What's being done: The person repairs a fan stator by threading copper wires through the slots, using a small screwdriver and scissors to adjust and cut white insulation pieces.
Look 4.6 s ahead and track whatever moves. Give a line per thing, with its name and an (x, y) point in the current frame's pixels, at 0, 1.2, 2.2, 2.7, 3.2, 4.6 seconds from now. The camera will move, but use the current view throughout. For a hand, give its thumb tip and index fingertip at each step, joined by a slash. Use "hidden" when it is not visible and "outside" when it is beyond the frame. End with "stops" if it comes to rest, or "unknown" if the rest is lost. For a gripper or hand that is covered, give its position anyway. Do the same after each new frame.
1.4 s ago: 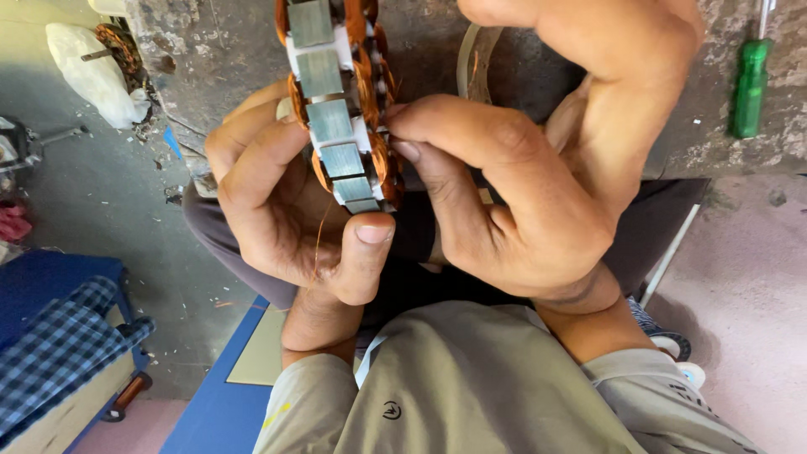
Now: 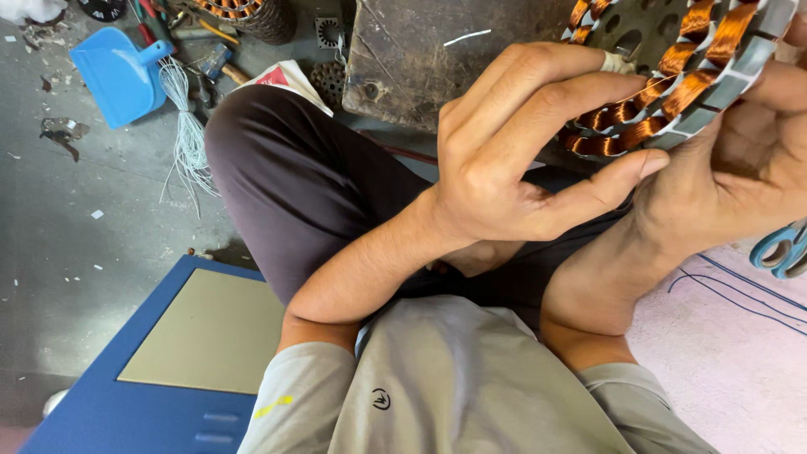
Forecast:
copper-wound fan stator: (668, 69) (681, 69) (767, 88) (737, 73) (721, 74) (722, 83)
thin copper wire: hidden hidden (734, 198) (701, 187) (731, 186) (649, 138)
left hand: (659, 149)/(624, 78) (653, 149)/(637, 82) (708, 208)/(741, 182) (693, 181)/(720, 175) (672, 155)/(689, 178) (660, 140)/(675, 136)
right hand: (707, 74)/(715, 74) (698, 95)/outside (756, 202)/(762, 174) (702, 195)/(725, 171) (767, 189)/(750, 174) (659, 141)/(685, 139)

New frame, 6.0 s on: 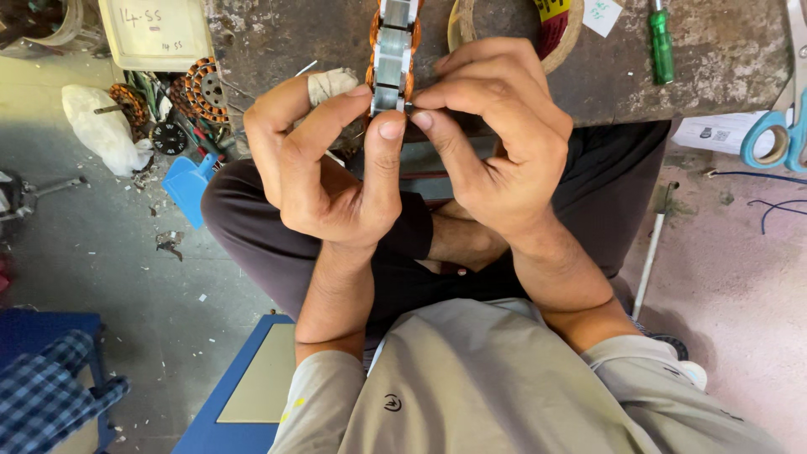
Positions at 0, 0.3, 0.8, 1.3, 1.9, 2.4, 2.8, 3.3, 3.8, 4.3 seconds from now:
copper-wound fan stator: (392, 53) (402, 59) (402, 67) (403, 72) (400, 63) (401, 65) (399, 65) (400, 66) (399, 64) (411, 60)
thin copper wire: (411, 106) (430, 102) (430, 102) (378, 102) (358, 92) hidden hidden hidden (340, 113) (359, 87)
left hand: (401, 108)/(357, 93) (396, 104)/(360, 83) (376, 110)/(355, 77) (360, 97)/(357, 79) (332, 92)/(326, 93) (369, 97)/(365, 79) (371, 91)/(371, 84) (365, 95)/(365, 88) (359, 92)/(359, 84) (277, 88)/(261, 70)
right hand: (414, 106)/(433, 90) (437, 107)/(456, 91) (440, 108)/(459, 91) (433, 125)/(467, 66) (395, 154)/(455, 85) (392, 158)/(445, 93) (392, 161)/(444, 96) (397, 158)/(438, 88) (392, 161)/(434, 89) (401, 149)/(465, 79)

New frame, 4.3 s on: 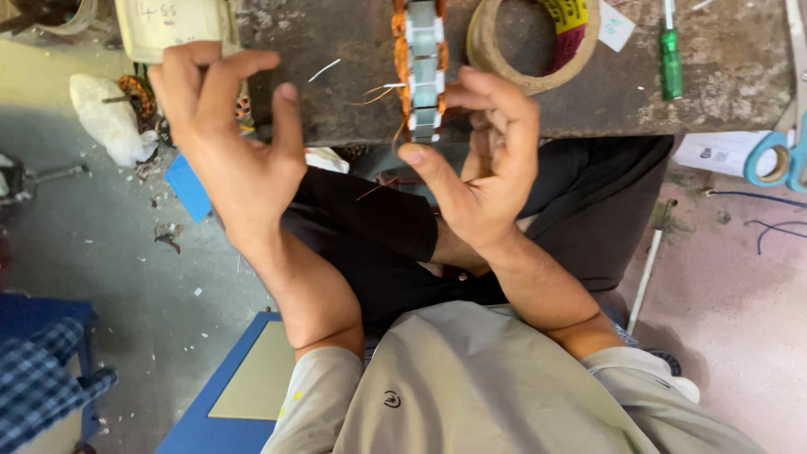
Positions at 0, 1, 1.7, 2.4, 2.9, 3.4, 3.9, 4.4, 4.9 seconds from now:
copper-wound fan stator: (421, 66) (411, 60) (410, 70) (378, 81) (383, 82) (388, 80) (391, 78) (399, 79) (403, 79)
white insulation sleeve: (324, 69) (443, 193) (482, 91) (415, 108) (412, 109) (411, 111) (412, 109) (417, 110) (425, 111)
left hand: (290, 89)/(275, 71) (437, 184)/(420, 186) (437, 177)/(377, 10) (413, 174)/(332, 42) (412, 179)/(345, 44) (415, 179)/(353, 42) (423, 177)/(360, 42) (427, 180)/(374, 47) (426, 182)/(385, 50)
right hand: (408, 152)/(473, 86) (444, 190)/(473, 173) (513, 97)/(523, 85) (441, 113)/(450, 97) (438, 112)/(447, 97) (432, 111)/(439, 101) (423, 107)/(435, 98) (427, 110)/(435, 96) (434, 107)/(443, 95)

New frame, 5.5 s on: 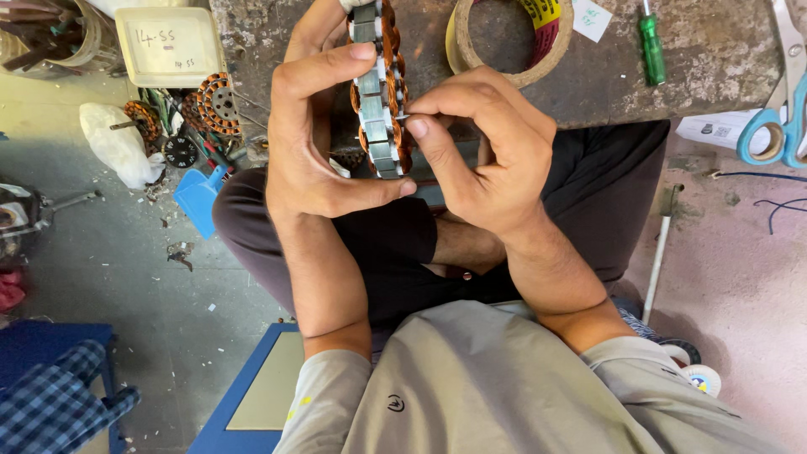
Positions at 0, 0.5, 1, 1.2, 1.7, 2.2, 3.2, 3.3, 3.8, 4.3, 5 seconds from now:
copper-wound fan stator: (380, 86) (381, 86) (383, 88) (385, 88) (396, 92) (377, 94) (368, 94) (367, 95) (367, 112) (363, 108) (392, 110)
green-handled screwdriver: (652, 40) (652, 40) (652, 40) (652, 40) (652, 40) (652, 40) (772, 23) (752, 23) (499, 131) (476, 120) (493, 94)
white insulation sleeve: hidden (358, 136) (361, 137) (363, 138) (375, 140) hidden hidden hidden hidden hidden (374, 145)
left hand: (414, 185)/(354, 57) (418, 185)/(359, 56) (418, 186)/(362, 55) (420, 184)/(371, 56) (433, 180)/(385, 57) (414, 190)/(356, 60) (416, 193)/(337, 67) (412, 194)/(336, 68) (407, 195)/(325, 81) (403, 194)/(323, 74) (420, 175)/(376, 67)
right hand: (415, 112)/(425, 104) (419, 116)/(423, 102) (416, 109)/(422, 100) (419, 110)/(421, 101) (433, 110)/(434, 111) (593, 323)/(578, 312) (727, 17)/(761, 4) (727, 29)/(752, 11) (509, 151)/(537, 103) (480, 132)/(507, 97) (504, 91)/(509, 86)

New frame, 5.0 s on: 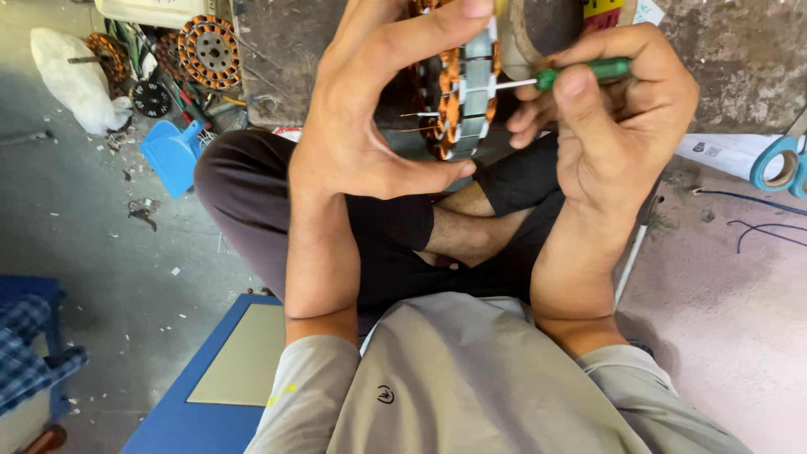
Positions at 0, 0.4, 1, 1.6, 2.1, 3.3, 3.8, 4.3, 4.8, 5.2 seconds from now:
copper-wound fan stator: (456, 76) (452, 87) (452, 64) (456, 58) (452, 60) (442, 66) (449, 61) (455, 59) (457, 60) (462, 58)
green-handled screwdriver: (565, 77) (560, 81) outside (787, 38) stops
white insulation sleeve: hidden hidden hidden hidden hidden (465, 93) (476, 87) (484, 85) (484, 86) (502, 82)
left hand: (463, 155)/(462, 19) (436, 162)/(450, 36) (462, 157)/(453, 9) (461, 163)/outside (458, 171)/(443, 1) (452, 167)/(420, 6) (459, 169)/(440, 2) (462, 168)/(450, 1) (462, 169)/(453, 3) (468, 166)/outside
right hand: (577, 75)/(574, 71) (577, 83)/(574, 77) outside outside outside (482, 97)/(504, 90) (484, 87)/(511, 70) (484, 80)/(508, 71) (488, 82)/(516, 77) (498, 87)/(530, 54)

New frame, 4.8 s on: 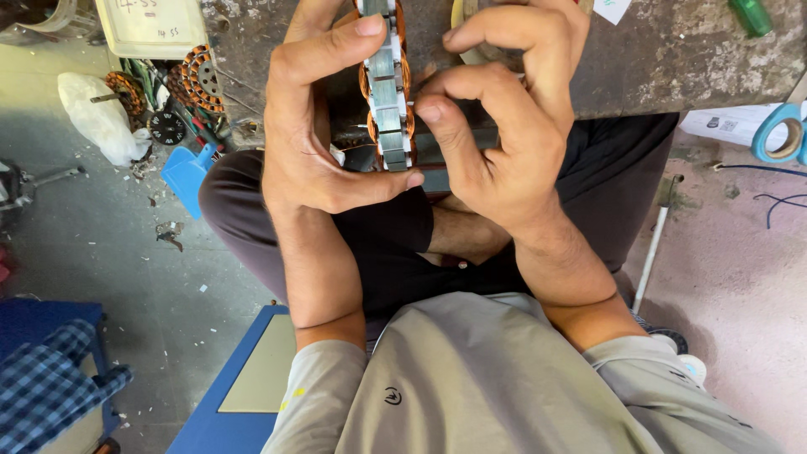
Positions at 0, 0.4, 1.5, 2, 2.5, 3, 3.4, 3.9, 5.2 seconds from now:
copper-wound fan stator: (387, 82) (391, 80) (407, 87) (411, 80) (425, 94) (448, 98) (453, 95) (446, 89) (412, 85)
white insulation sleeve: (411, 103) (425, 99) hidden hidden hidden hidden hidden (435, 112) hidden
white insulation sleeve: (362, 126) (366, 124) (379, 126) (380, 122) (390, 140) hidden hidden hidden (399, 139)
left hand: (418, 178)/(362, 37) (423, 175)/(368, 33) (434, 173)/(388, 35) (427, 152)/(385, 97) (444, 170)/(392, 133) (450, 178)/(384, 141) (436, 181)/(377, 139) (440, 168)/(374, 129) (445, 152)/(394, 110)
right hand: (411, 101)/(442, 92) (421, 104)/(447, 70) (425, 100)/(441, 86) (438, 105)/(454, 89) (469, 122)/(479, 78) (494, 130)/(493, 78) (501, 123)/(501, 87) (501, 111)/(513, 98) (462, 59)/(467, 37)

